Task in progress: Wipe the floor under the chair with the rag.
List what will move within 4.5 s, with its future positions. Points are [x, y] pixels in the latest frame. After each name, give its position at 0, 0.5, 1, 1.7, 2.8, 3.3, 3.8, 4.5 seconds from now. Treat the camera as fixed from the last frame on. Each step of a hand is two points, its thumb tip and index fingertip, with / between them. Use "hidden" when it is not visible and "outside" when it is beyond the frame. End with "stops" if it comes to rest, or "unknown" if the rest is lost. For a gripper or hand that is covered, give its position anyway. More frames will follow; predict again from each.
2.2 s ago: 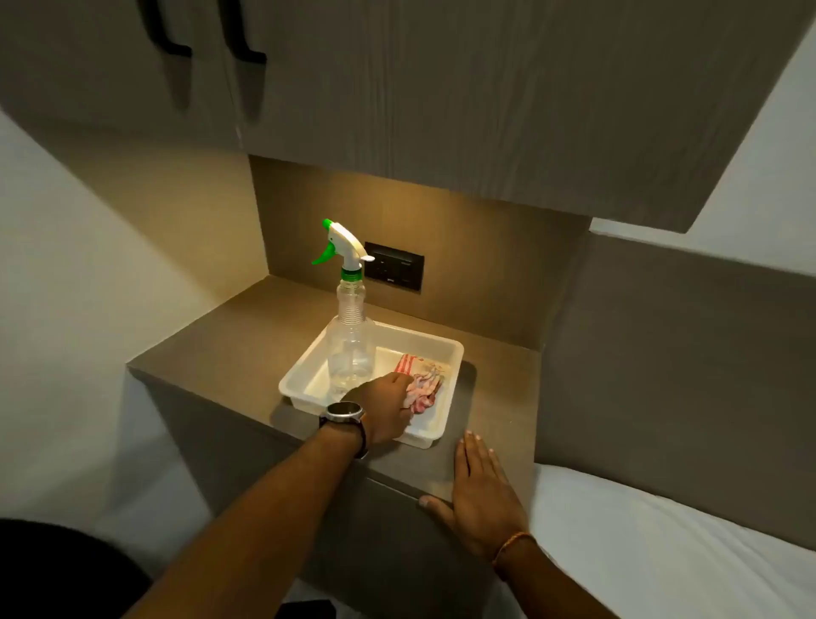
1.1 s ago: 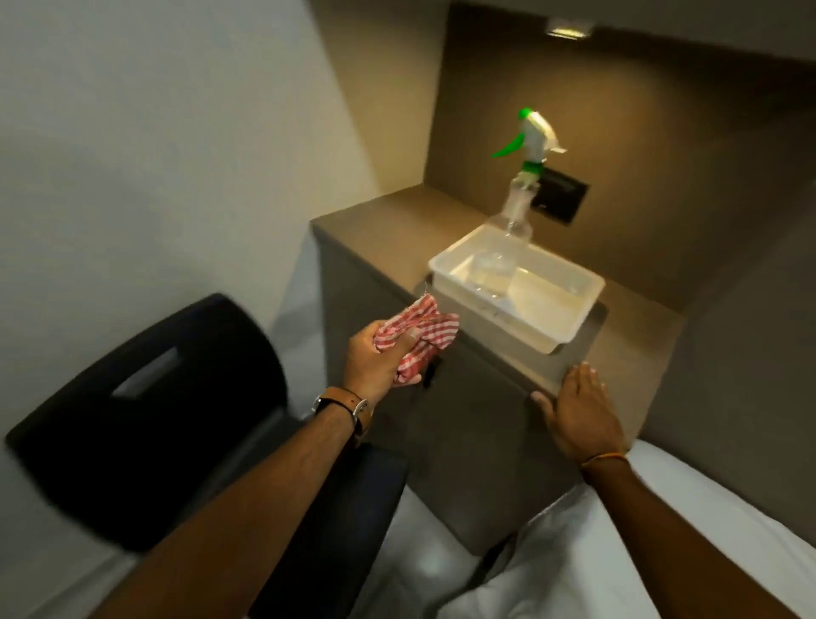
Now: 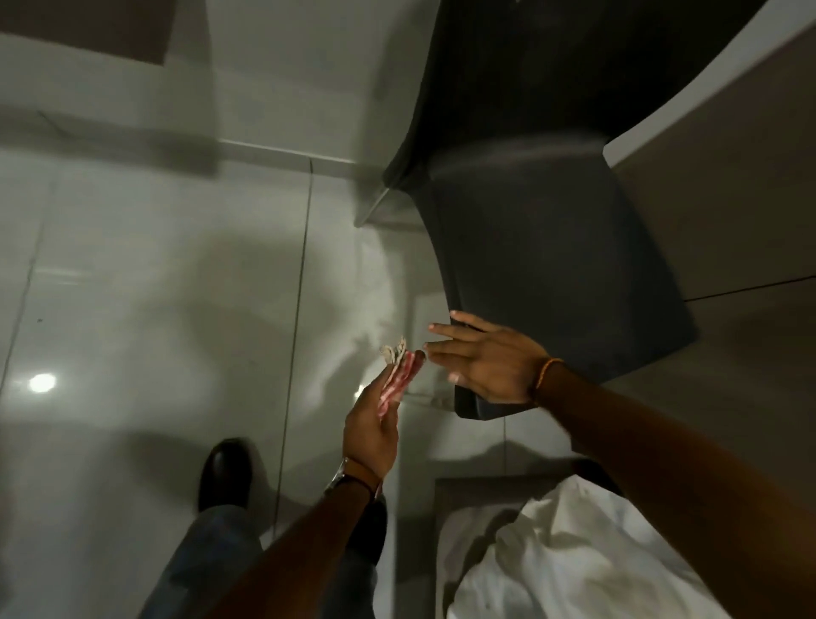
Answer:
red and white checkered rag: [399, 376] [435, 399] [448, 408] [450, 409] [446, 401] [419, 394] [447, 408] [410, 389]
left hand: [395, 393]/[397, 361] [439, 405]/[431, 380] [443, 407]/[436, 378] [446, 401]/[447, 379] [445, 393]/[450, 372] [409, 391]/[418, 375] [444, 402]/[450, 386] [409, 384]/[418, 374]
right hand: [449, 376]/[432, 352] [446, 366]/[437, 346] stops

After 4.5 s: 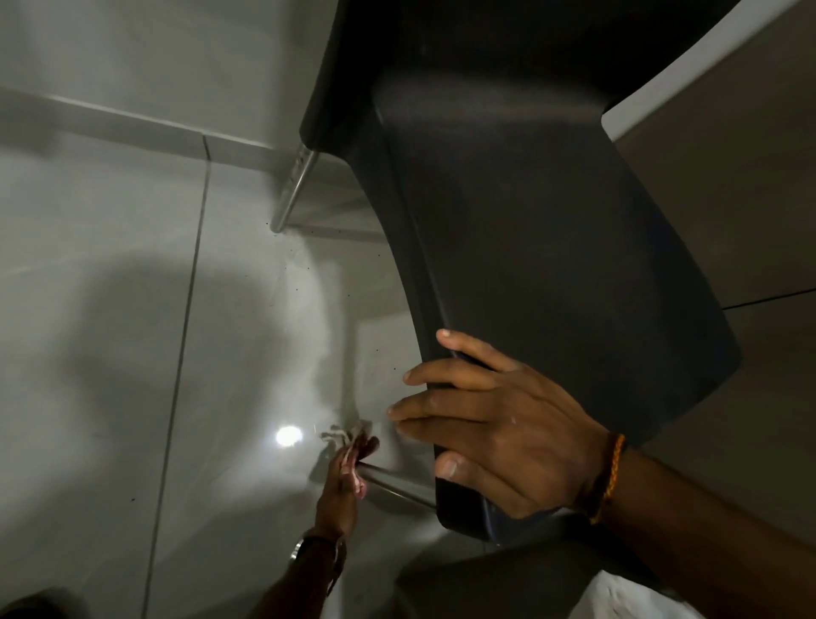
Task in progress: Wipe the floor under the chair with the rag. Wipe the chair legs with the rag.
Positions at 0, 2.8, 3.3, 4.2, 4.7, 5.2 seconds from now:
red and white checkered rag: [357, 457] [331, 398] [215, 141] [295, 168] [318, 139] [279, 193]
left hand: [354, 451]/[367, 434] [365, 423]/[372, 422] [177, 106]/[223, 108] [279, 171]/[295, 169] [298, 157]/[310, 135] [280, 196]/[288, 181]
right hand: [428, 439]/[405, 414] [417, 375]/[383, 337] [366, 204]/[353, 209] [368, 202]/[347, 219] [367, 195]/[351, 213] [368, 175]/[350, 212]

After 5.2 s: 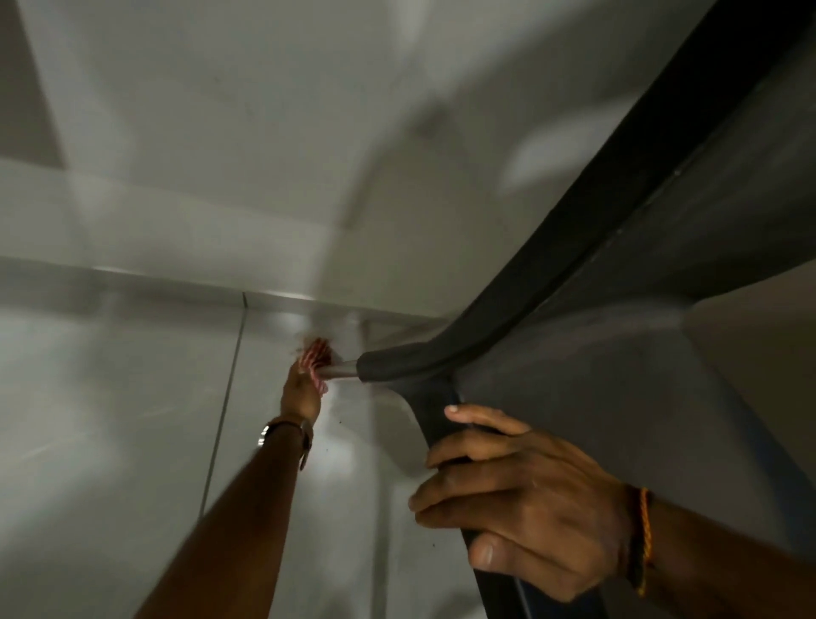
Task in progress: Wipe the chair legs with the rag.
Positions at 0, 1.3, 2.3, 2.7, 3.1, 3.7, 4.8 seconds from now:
red and white checkered rag: [316, 360] [319, 354] [321, 353] [337, 351] [345, 344] [345, 350] [295, 364]
left hand: [317, 365]/[325, 344] [313, 370]/[321, 358] [316, 381]/[321, 359] [323, 365]/[329, 348] [330, 360]/[335, 344] [325, 355]/[336, 348] [269, 371]/[289, 367]
right hand: [458, 520]/[418, 501] [454, 510]/[414, 500] [451, 506]/[421, 500] [446, 479]/[424, 493] [444, 485]/[419, 498] [449, 515]/[421, 508] [455, 529]/[428, 483]

